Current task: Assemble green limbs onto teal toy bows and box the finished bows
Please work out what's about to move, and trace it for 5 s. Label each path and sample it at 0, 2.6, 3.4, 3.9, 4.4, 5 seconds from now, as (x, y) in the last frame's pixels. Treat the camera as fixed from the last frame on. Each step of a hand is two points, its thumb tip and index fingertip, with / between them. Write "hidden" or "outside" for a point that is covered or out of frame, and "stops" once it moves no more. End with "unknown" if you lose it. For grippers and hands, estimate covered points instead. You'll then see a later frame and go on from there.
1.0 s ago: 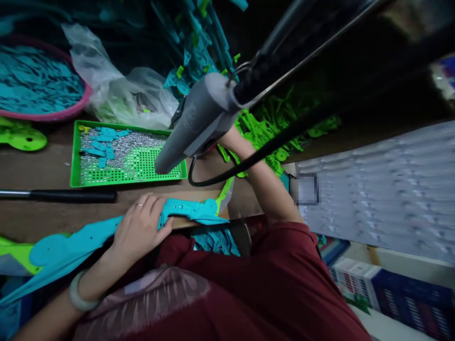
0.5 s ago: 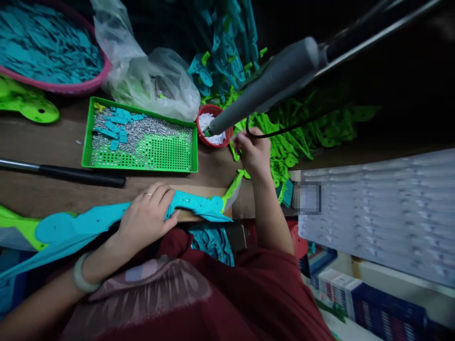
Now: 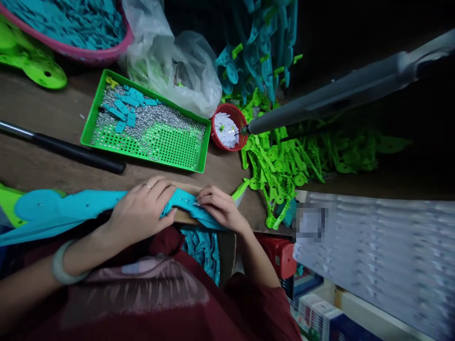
teal toy bow with green limbs: (128, 202) outside (30, 272) (37, 275) (42, 293) outside
black-handled hammer: (46, 142) (46, 142) outside hidden hidden (23, 141)
left hand: (172, 205)/(175, 188) (81, 320)/(75, 283) (118, 246)/(127, 232) (128, 241)/(139, 236) (137, 251)/(139, 231) (111, 278)/(113, 256)
right hand: (204, 205)/(197, 206) (163, 281)/(163, 256) outside unknown

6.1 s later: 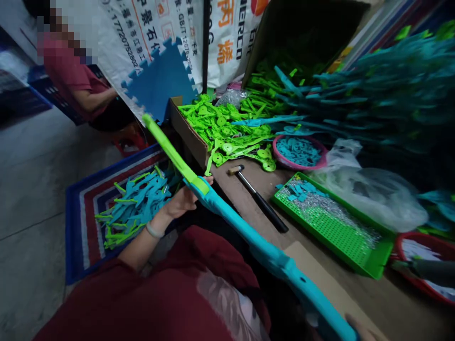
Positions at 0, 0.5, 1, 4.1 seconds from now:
teal toy bow with green limbs: (281, 263) (258, 219) (179, 203) hidden
left hand: (199, 206)/(206, 185) (216, 171)/(223, 156) (146, 170)/(161, 163) unknown

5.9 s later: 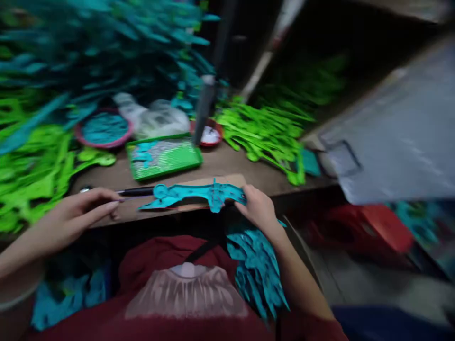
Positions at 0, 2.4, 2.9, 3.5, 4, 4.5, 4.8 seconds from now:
teal bow shell with wires: (212, 195) hidden hidden (170, 191) (187, 183) (204, 224) (195, 206)
blue crate with striped lining: (71, 289) hidden outside outside stops

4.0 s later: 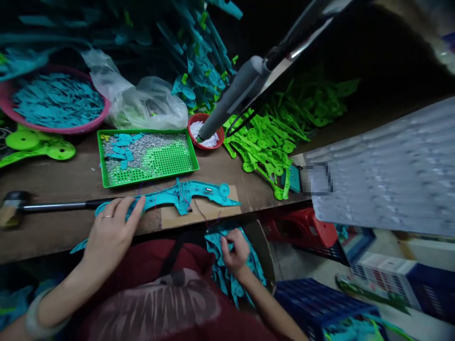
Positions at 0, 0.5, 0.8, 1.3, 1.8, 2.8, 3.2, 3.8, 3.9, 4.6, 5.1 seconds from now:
black-handled hammer: (57, 207) (57, 207) (57, 207) (57, 207) (86, 207) (22, 181) stops
teal bow shell with wires: (181, 196) (199, 259) (188, 220) (181, 215) (193, 198) (191, 193) (163, 196) (175, 193) (178, 192) (197, 194) (197, 194)
green bow limb: hidden hidden hidden hidden hidden hidden hidden hidden outside (48, 194) (83, 197)
left hand: (130, 217)/(142, 199) (131, 252)/(149, 245) (142, 233)/(151, 224) (157, 228)/(159, 222) (72, 212)/(83, 200) (91, 241)/(103, 226) unknown

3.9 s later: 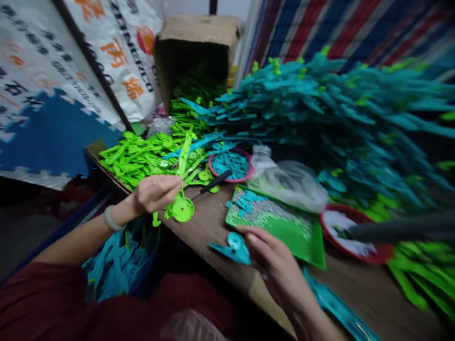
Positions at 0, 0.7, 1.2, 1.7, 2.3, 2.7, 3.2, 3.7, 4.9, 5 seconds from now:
teal bow shell with wires: (291, 275) (317, 299) stops
green bow limb: (182, 178) (239, 217) (236, 224) (253, 238) (261, 240) (254, 237) (258, 231) (266, 243) (273, 246) (270, 245)
left hand: (173, 190)/(178, 187) (255, 244)/(252, 231) (252, 249)/(250, 238) (249, 256)/(247, 229) (251, 254)/(256, 235) (259, 244)/(256, 237) (267, 237)/(264, 231) (268, 257)/(267, 250) (270, 256)/(280, 239) (265, 253)/(275, 237)
right hand: (247, 239)/(237, 236) (262, 257)/(255, 267) (258, 248)/(255, 255) (256, 247)/(259, 259) (263, 251)/(266, 267) (268, 258)/(265, 258) (260, 263)/(257, 264) (304, 284)/(294, 285) (283, 249)/(281, 255) (283, 249)/(275, 253)

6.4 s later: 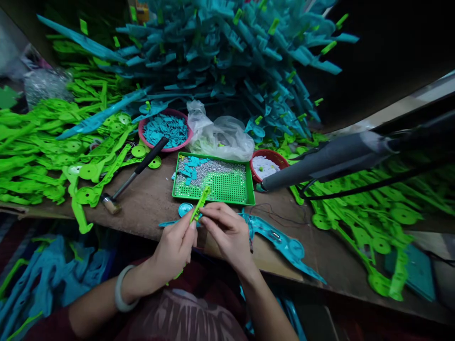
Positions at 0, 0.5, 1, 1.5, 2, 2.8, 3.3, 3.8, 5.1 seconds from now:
green bow limb: (195, 216) (193, 219) (192, 219) (191, 218) (188, 219) (187, 220) (190, 224) (183, 227) (192, 224)
left hand: (195, 224)/(204, 210) (192, 229)/(199, 208) (189, 226)/(197, 209) (191, 229)/(195, 205) (186, 227)/(192, 209) (185, 226)/(194, 213) (187, 233)/(194, 210) (184, 226)/(194, 214) (188, 232)/(198, 215)
right hand: (204, 217)/(199, 214) (200, 217)/(195, 219) (199, 220)/(196, 221) (199, 221)/(202, 224) (193, 216)/(193, 218) (193, 218)/(190, 220) (194, 221)/(195, 225) (192, 219)/(191, 219) (196, 224)/(195, 226)

